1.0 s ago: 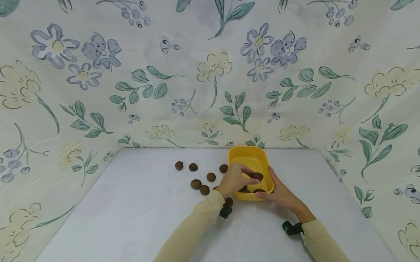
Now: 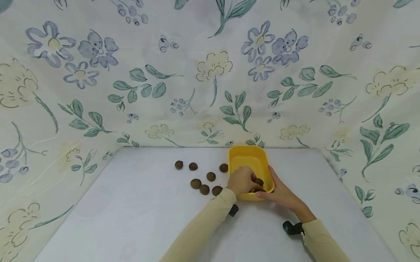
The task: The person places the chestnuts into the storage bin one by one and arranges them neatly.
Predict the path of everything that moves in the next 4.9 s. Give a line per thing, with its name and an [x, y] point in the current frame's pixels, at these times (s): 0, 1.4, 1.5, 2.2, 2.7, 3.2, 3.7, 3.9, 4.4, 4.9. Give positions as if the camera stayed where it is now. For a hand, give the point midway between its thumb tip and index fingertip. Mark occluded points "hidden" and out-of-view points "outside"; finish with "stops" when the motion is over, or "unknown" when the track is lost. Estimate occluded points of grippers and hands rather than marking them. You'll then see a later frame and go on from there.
left hand: [246, 183] [247, 183] [247, 183] [242, 173] [215, 168] [192, 164] [185, 172] [185, 175] [185, 180] [186, 182]

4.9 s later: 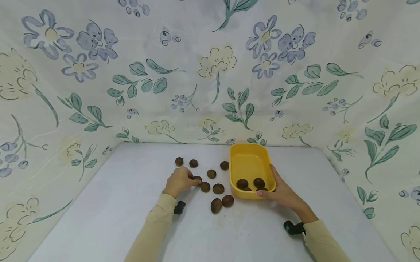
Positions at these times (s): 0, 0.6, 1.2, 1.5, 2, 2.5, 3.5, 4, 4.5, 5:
brown chestnut: [196, 180] [194, 179] [192, 178] [191, 177] [192, 173] [202, 167] [224, 162] [232, 162] [239, 165] [241, 169]
left hand: [186, 180] [184, 179] [183, 179] [182, 178] [182, 174] [192, 166] [213, 162] [222, 161] [228, 165] [229, 169]

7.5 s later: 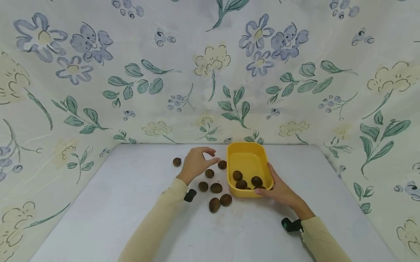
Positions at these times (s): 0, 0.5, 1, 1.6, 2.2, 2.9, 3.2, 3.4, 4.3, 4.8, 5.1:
brown chestnut: [177, 162] [177, 162] [177, 162] [177, 162] [177, 161] [178, 162] [179, 160] [183, 158] [198, 159] [210, 161] [219, 162]
left hand: [207, 156] [179, 147] [168, 151] [167, 158] [168, 161] [168, 162] [170, 160] [174, 158] [188, 160] [200, 161] [209, 162]

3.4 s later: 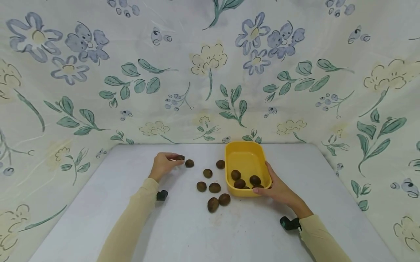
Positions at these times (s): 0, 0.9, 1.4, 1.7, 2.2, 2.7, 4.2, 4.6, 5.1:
brown chestnut: [180, 158] [196, 159] [207, 161] [217, 161] [229, 164] [236, 172] [233, 178] stops
left hand: [171, 158] [186, 160] [197, 161] [207, 161] [218, 163] [225, 170] [226, 178] [227, 175] [204, 152]

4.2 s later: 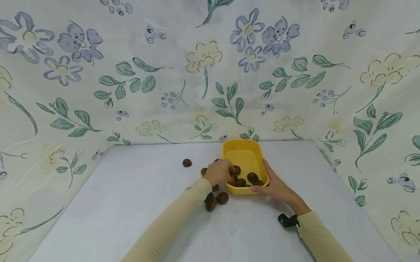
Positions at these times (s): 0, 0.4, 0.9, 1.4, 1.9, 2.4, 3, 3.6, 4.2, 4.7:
brown chestnut: [187, 162] [187, 162] [187, 162] [187, 162] [187, 162] [187, 162] [187, 161] [186, 161] [188, 161] [194, 153]
left hand: [224, 177] [224, 174] [201, 151] [182, 144] [176, 148] [176, 154] [177, 160] [177, 161] [178, 161] [185, 154]

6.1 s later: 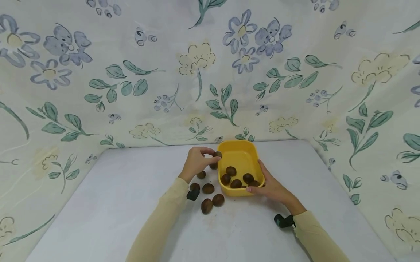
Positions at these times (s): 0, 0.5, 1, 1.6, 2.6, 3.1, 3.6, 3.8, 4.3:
brown chestnut: [218, 155] [222, 156] [226, 159] [226, 163] [229, 167] stops
left hand: [208, 155] [212, 155] [216, 159] [217, 163] [219, 166] [219, 166] [210, 155] [200, 154] [185, 168]

